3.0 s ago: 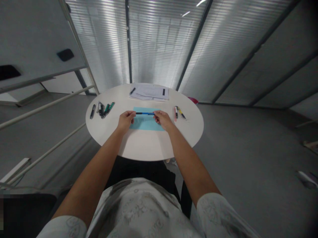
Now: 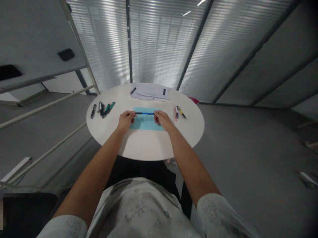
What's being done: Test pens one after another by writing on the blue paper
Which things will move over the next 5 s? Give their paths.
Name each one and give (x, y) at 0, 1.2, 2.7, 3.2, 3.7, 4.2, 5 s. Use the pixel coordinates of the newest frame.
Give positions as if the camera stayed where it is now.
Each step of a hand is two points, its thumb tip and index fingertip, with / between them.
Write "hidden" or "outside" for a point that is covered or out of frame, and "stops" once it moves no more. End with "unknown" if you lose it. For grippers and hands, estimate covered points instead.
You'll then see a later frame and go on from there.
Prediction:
blue pen barrel with black grip: (145, 114) (145, 114) (144, 114) (145, 113) (148, 111) (151, 110) (152, 109)
left hand: (135, 112)/(134, 115) (135, 112)/(133, 114) (134, 111)/(133, 113) (133, 112)/(132, 113) (134, 113)/(132, 113) (134, 112)/(132, 112) (138, 121)/(138, 119)
right hand: (153, 112)/(154, 115) (153, 112)/(153, 114) (153, 113)/(153, 115) (155, 110)/(155, 113) (158, 109)/(158, 110) (160, 108)/(160, 109) (162, 108)/(161, 109)

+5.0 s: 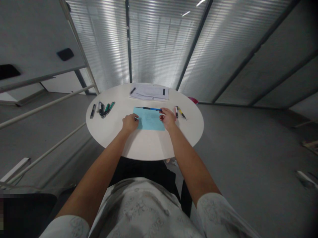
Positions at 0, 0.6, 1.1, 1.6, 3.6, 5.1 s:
thin pen ink refill: (139, 108) (139, 110) (138, 115) (140, 112) (136, 112) (143, 115)
left hand: (138, 121)/(138, 118) (137, 116)/(136, 114) (139, 115)/(137, 115) (135, 114)/(135, 113) (133, 113)/(133, 113) (136, 115)/(136, 115)
right hand: (162, 108)/(162, 109) (161, 109)/(160, 110) (158, 110)/(158, 111) (166, 107)/(165, 108) (167, 106)/(165, 107) (151, 115)/(150, 115)

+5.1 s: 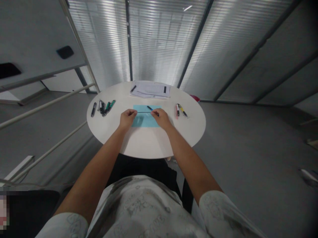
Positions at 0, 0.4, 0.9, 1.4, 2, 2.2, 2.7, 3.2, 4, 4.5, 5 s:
blue pen barrel with black grip: (153, 110) (153, 110) (153, 110) (152, 110) (153, 111) (153, 111) (153, 111) (153, 111) (156, 108) (161, 106) (165, 104)
left hand: (137, 113)/(136, 113) (137, 114)/(138, 114) (140, 118)/(141, 115) (139, 119)/(140, 116) (124, 110)/(123, 107) stops
right hand: (152, 113)/(151, 113) (155, 111)/(154, 113) (151, 116)/(152, 116) (151, 117)/(151, 117) (167, 109)/(164, 109) (167, 109)/(164, 109) (166, 109)/(164, 109) (155, 113)/(153, 109) (161, 112)/(159, 109) unknown

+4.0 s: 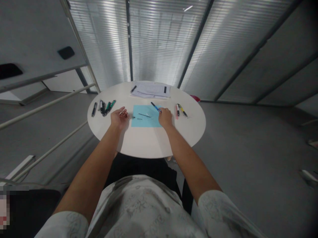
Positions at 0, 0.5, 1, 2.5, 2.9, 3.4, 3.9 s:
blue pen barrel with black grip: (157, 108) (161, 106) (165, 104) (151, 116) (152, 114) (151, 116) (151, 118)

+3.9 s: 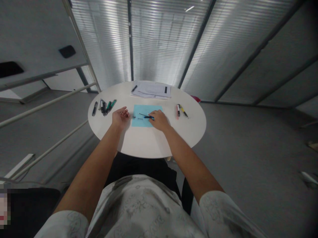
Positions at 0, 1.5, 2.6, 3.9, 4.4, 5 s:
blue pen barrel with black grip: (152, 118) (148, 118) (144, 115) (143, 115) (156, 107) (162, 106)
left hand: (125, 111)/(124, 107) (141, 117)/(140, 116) (138, 115)/(138, 114) (140, 115)/(139, 115) (138, 115)/(139, 115) (137, 116)/(139, 115)
right hand: (150, 119)/(148, 116) (147, 116)/(143, 113) (145, 117)/(140, 113) (146, 118)/(141, 113) (156, 109)/(154, 102) (160, 107)/(159, 100)

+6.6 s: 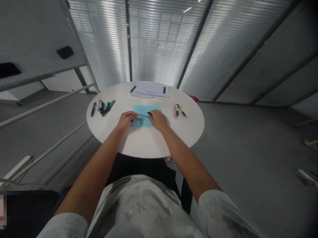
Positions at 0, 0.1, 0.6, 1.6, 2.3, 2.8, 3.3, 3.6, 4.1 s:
thin pen ink refill: (144, 116) (144, 116) (144, 110) (131, 111) (132, 111) (137, 111) (161, 103) (158, 104) hidden
left hand: (137, 117)/(138, 116) (137, 117)/(138, 116) (137, 116)/(138, 116) (134, 110)/(135, 113) (134, 110)/(135, 113) (139, 114)/(139, 117) (138, 116)/(140, 117) stops
right hand: (149, 115)/(149, 114) (149, 117)/(148, 115) (151, 114)/(148, 111) (143, 117)/(140, 112) (143, 118)/(140, 115) (144, 116)/(141, 113) (162, 106)/(159, 101) (159, 106)/(157, 103) (144, 116)/(145, 115)

